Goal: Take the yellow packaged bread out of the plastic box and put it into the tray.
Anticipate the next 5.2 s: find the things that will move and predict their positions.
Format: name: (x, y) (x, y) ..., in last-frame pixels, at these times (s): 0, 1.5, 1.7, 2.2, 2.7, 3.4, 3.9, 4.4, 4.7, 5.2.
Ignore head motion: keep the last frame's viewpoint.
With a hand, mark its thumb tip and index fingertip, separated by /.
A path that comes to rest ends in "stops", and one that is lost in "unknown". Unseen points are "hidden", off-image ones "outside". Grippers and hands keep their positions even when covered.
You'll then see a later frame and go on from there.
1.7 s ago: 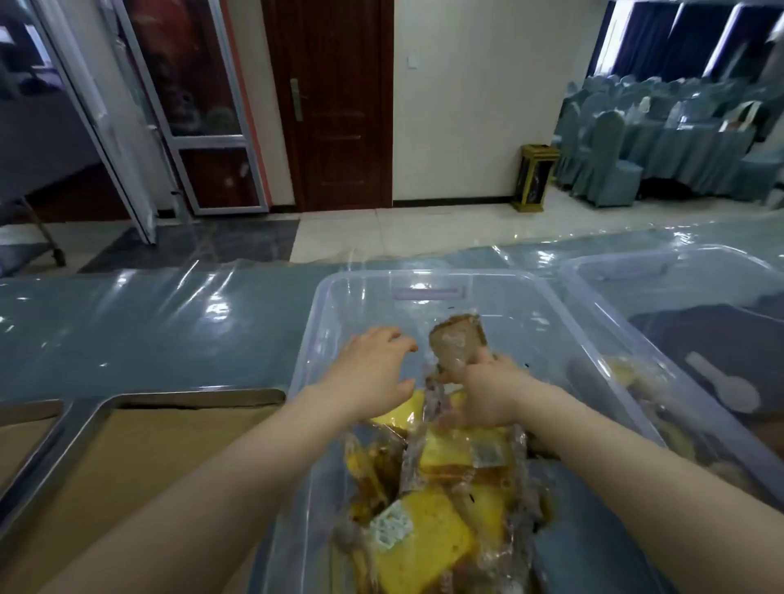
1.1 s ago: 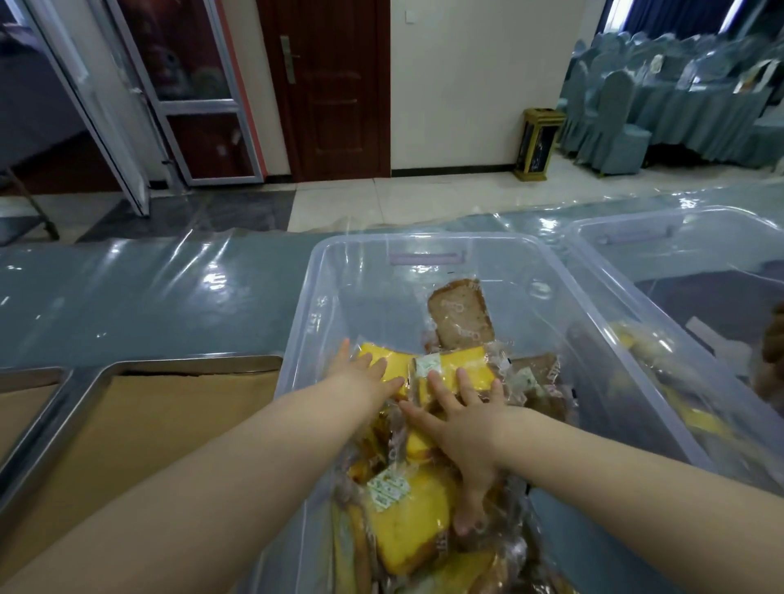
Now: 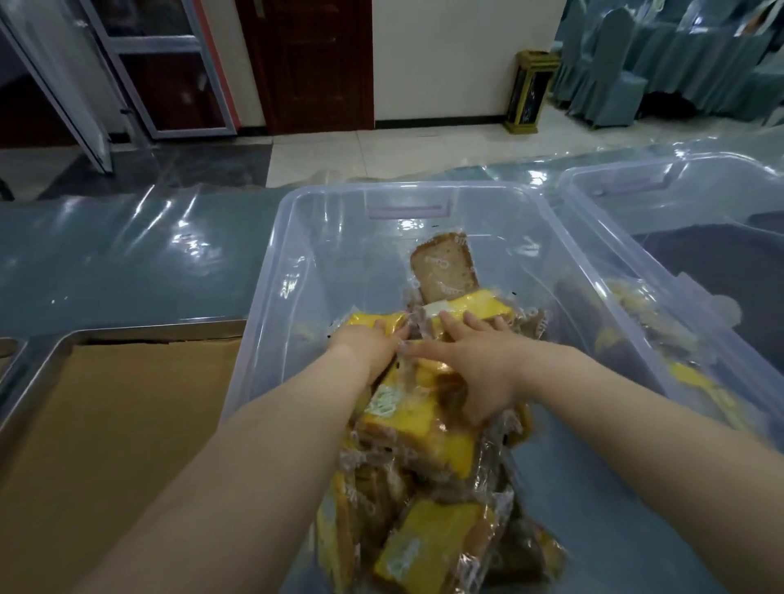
bunch of yellow packaged bread: (419, 374) outside outside outside outside (38, 567) stops
stack of yellow packaged bread: hidden hidden hidden hidden hidden outside (411, 434) (427, 377) (463, 385) (446, 504)
left hand: (362, 357)/(411, 318) outside outside outside outside (95, 511)/(68, 405) (313, 465)/(306, 350) (364, 486)/(391, 455) (356, 434)/(360, 452) (330, 378)/(357, 378)
right hand: (457, 420)/(399, 342) outside outside (43, 547)/(24, 497) outside/(27, 524) (217, 468)/(205, 431) (415, 427)/(415, 371) (457, 365)/(445, 362) (506, 380)/(491, 363) (528, 563)/(414, 492)

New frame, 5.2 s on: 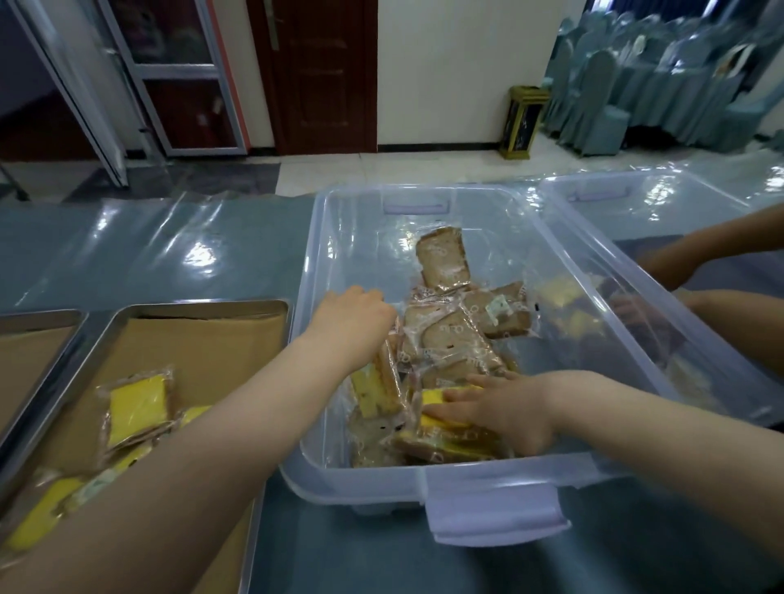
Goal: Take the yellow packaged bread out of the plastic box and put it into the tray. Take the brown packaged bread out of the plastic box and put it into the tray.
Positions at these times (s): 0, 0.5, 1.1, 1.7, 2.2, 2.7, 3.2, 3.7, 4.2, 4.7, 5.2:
stack of yellow packaged bread: (447, 416) (418, 383) (247, 260) (5, 439) (94, 472) (126, 444) stops
bunch of brown packaged bread: (459, 337) (459, 337) (459, 337) (459, 337) (459, 337) (459, 337) (459, 337) (438, 370) (456, 334) (470, 330) (476, 282)
left hand: (360, 318)/(380, 321) (364, 303)/(384, 306) (112, 203)/(119, 186) outside (42, 501)/(64, 460) (98, 371)/(98, 306) (366, 320)/(349, 255) (384, 334)/(365, 268) (387, 347)/(379, 287) (384, 414)/(401, 400) (376, 332)/(393, 332)
right hand: (508, 454)/(423, 407) (468, 369)/(409, 354) (369, 284)/(315, 220) (121, 432)/(69, 391) (113, 523)/(151, 425) (163, 352)/(151, 317) (465, 351)/(465, 333) (430, 391)/(441, 367) (471, 346)/(471, 298) (467, 336)/(481, 322) (488, 276)/(498, 260)

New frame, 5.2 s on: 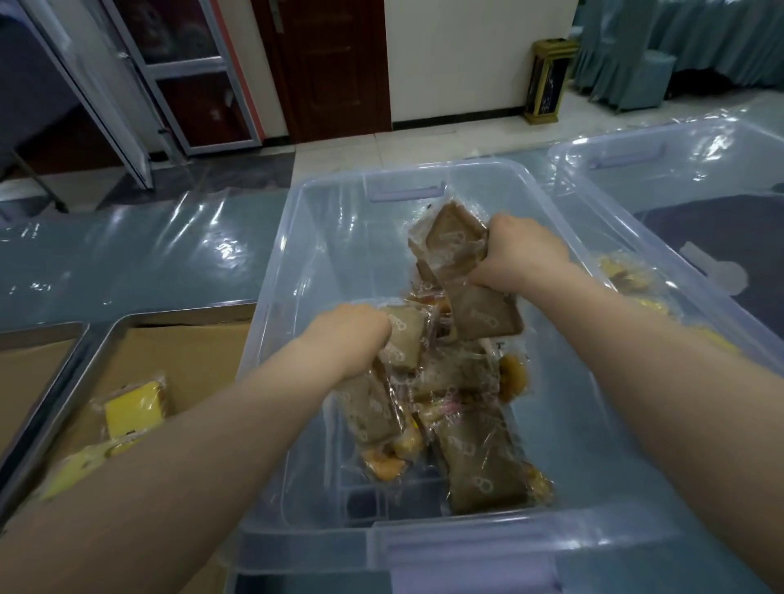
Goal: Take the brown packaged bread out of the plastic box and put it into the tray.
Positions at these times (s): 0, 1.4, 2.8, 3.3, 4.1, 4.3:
bunch of brown packaged bread: (463, 279) (439, 250) (431, 348) (408, 250) outside outside
left hand: (356, 340)/(378, 337) (356, 288)/(344, 259) (350, 281)/(351, 225) (311, 174)/(294, 94) outside outside
right hand: (484, 268)/(494, 250) (462, 263)/(470, 235) (452, 315)/(415, 278) (467, 233)/(440, 165) outside outside

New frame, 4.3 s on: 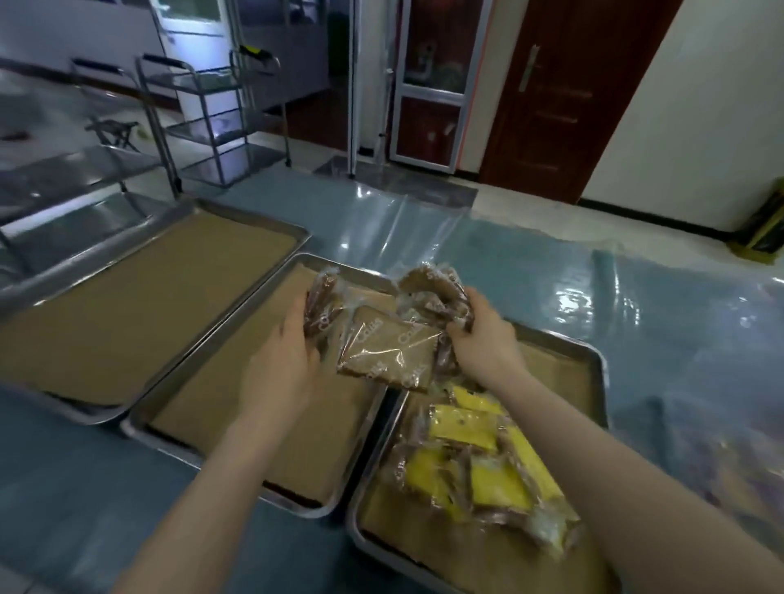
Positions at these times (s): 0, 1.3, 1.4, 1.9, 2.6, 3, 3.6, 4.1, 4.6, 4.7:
bunch of brown packaged bread: (392, 333) (481, 385) stops
single brown packaged bread slice: outside outside outside outside outside outside outside (702, 336) (327, 357) (306, 364)
left hand: (308, 344)/(299, 285) (340, 331)/(347, 276) (384, 319)/(399, 265) (716, 403)/(734, 352) outside outside outside (698, 364)/(702, 347) (279, 361)/(279, 351) (250, 374)/(256, 365)
right hand: (452, 318)/(461, 282) (391, 308)/(383, 288) (445, 293)/(434, 274) outside outside outside outside outside (341, 353)/(352, 353) (323, 358)/(333, 363)

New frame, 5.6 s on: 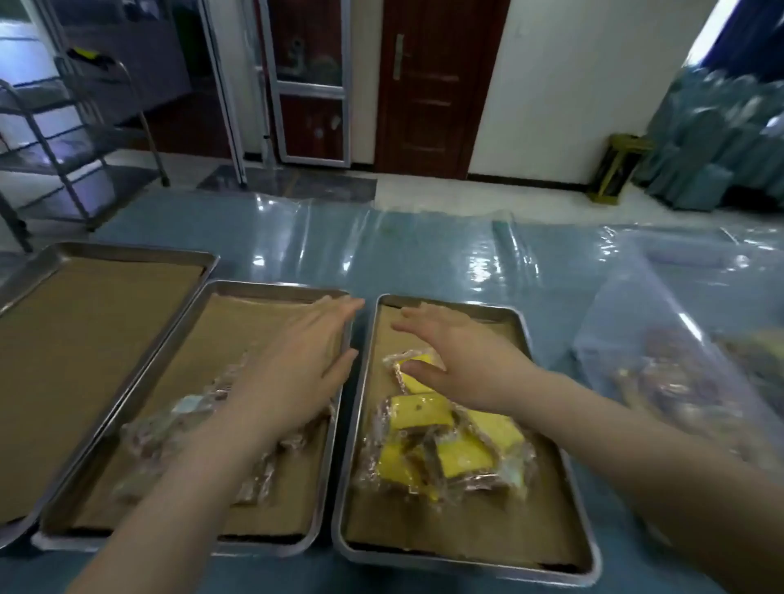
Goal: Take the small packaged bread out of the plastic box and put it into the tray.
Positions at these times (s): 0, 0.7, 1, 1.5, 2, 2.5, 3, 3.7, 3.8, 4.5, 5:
bunch of small packaged buns: (720, 366) (720, 366) (720, 366) (676, 373) (675, 386) (740, 339) outside outside outside (753, 386) (731, 377)
left hand: (358, 347)/(365, 291) outside/(783, 298) (754, 369)/(736, 300) (740, 362)/(720, 310) (728, 362)/(714, 321) (722, 364)/(708, 326) (742, 354)/(732, 308) (729, 487)/(728, 430) (702, 480)/(724, 439) (627, 418)/(670, 396) (651, 377)/(667, 369)
right hand: (398, 360)/(388, 315) outside/(762, 321) (738, 358)/(722, 340) (667, 386)/(654, 328) (670, 387)/(644, 356) (730, 321)/(709, 282) outside (777, 352)/(737, 342) (767, 355)/(728, 347) (748, 360)/(709, 348) (752, 353)/(715, 345)

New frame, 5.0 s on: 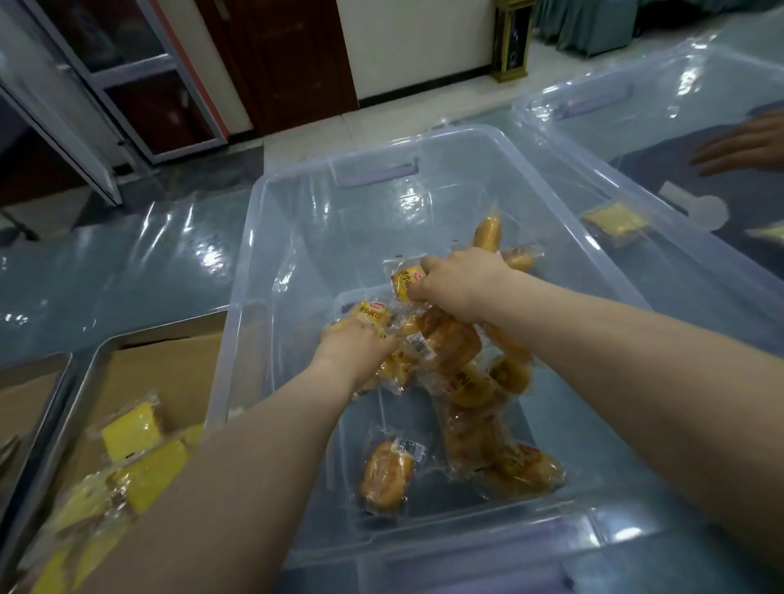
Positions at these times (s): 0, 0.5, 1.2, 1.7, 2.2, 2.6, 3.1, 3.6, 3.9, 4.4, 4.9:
bunch of small packaged buns: (429, 328) (408, 268) (83, 213) outside outside outside outside outside outside outside hidden
left hand: (360, 353)/(391, 329) (342, 267)/(355, 240) outside outside outside outside outside outside outside outside outside
right hand: (441, 291)/(412, 291) (445, 232)/(403, 197) (100, 183)/outside outside outside outside outside outside outside outside outside

